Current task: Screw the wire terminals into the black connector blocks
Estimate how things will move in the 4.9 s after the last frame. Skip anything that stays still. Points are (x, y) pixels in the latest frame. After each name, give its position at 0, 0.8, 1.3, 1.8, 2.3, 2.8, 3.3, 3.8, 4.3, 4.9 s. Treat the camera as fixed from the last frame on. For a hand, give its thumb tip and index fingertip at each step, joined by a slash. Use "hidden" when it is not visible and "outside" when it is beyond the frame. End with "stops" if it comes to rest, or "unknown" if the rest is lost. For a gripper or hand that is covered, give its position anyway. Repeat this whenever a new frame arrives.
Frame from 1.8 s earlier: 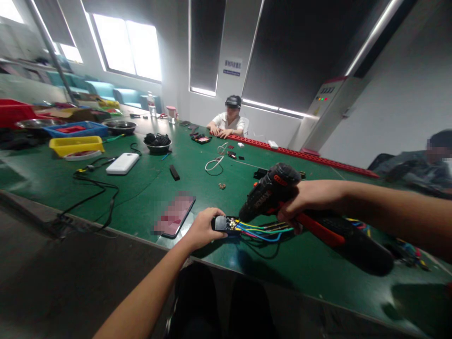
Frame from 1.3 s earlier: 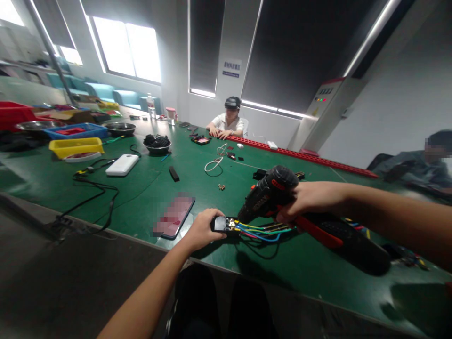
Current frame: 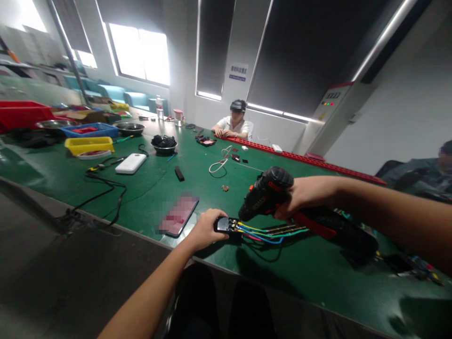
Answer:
black and orange cordless drill: (294, 201) (292, 198) (293, 198) (293, 198) (292, 198) (294, 195) (283, 190) (277, 181) (280, 181) (283, 181)
right hand: (279, 222)/(269, 213) (275, 216)/(269, 211) (274, 216)/(268, 210) (274, 217)/(275, 211) (276, 216)/(269, 208) (277, 210)/(270, 203) (270, 204)/(263, 201) (268, 200)/(261, 197) (272, 207)/(263, 202) (274, 206)/(268, 201)

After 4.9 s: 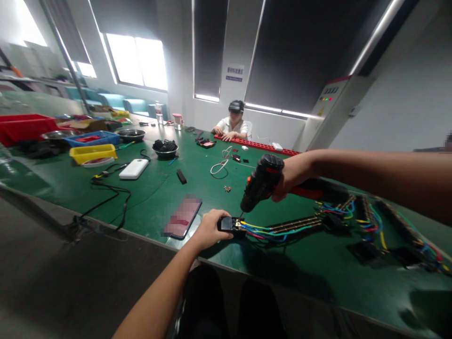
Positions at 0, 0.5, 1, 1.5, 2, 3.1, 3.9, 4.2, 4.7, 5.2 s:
black and orange cordless drill: (283, 179) (285, 181) (289, 183) (327, 193) (330, 251) (324, 229) (305, 216) (285, 193) (289, 196) (283, 195)
right hand: (275, 203)/(270, 199) (276, 205)/(268, 200) (281, 206)/(272, 200) (317, 202)/(299, 196) (320, 248)/(305, 239) (300, 236)/(292, 229) (280, 223)/(268, 213) (258, 190)/(262, 200) (264, 197)/(262, 202) (264, 200)/(270, 206)

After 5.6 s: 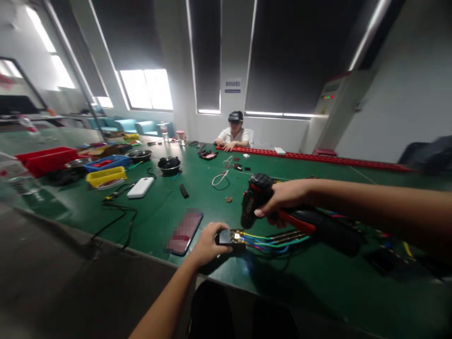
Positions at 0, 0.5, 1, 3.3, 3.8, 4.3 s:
black and orange cordless drill: (279, 207) (280, 213) (282, 213) (299, 227) (302, 227) (306, 228)
black connector block with colored wire harness: (263, 243) (263, 242) (262, 243) (258, 249) stops
right hand: (257, 220)/(258, 217) (258, 225)/(261, 222) (260, 224)/(259, 222) (277, 234)/(266, 227) unknown

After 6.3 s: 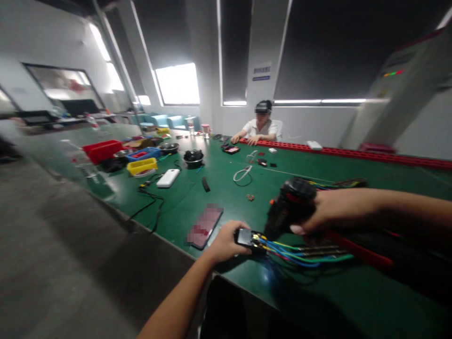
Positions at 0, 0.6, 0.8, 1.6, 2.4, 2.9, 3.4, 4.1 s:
black and orange cordless drill: (325, 228) (334, 232) (335, 232) (347, 238) (424, 303) (417, 314) (411, 312) (404, 311)
left hand: (251, 254)/(250, 232) (248, 249)/(248, 231) (248, 249)/(248, 231) (248, 249)/(248, 231) (258, 240)/(259, 225) (277, 244)/(269, 245) (278, 247)/(269, 245) (277, 244)/(273, 241)
right hand: (296, 238)/(292, 235) (299, 241)/(300, 237) (299, 241)/(302, 237) (316, 245)/(299, 235) (433, 278)/(380, 260) (441, 302)/(388, 276) (423, 291)/(379, 280) (419, 292)/(376, 279)

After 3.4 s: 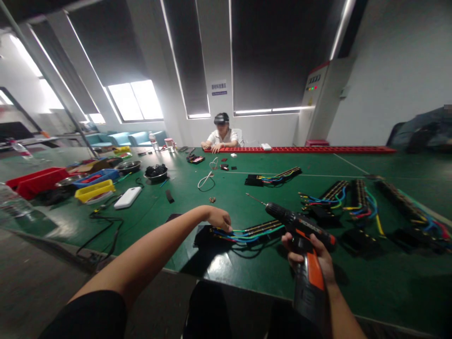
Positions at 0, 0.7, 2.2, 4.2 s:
right hand: (309, 233)/(290, 235) (308, 235)/(288, 235) (308, 241)/(288, 238) (305, 241)/(287, 239)

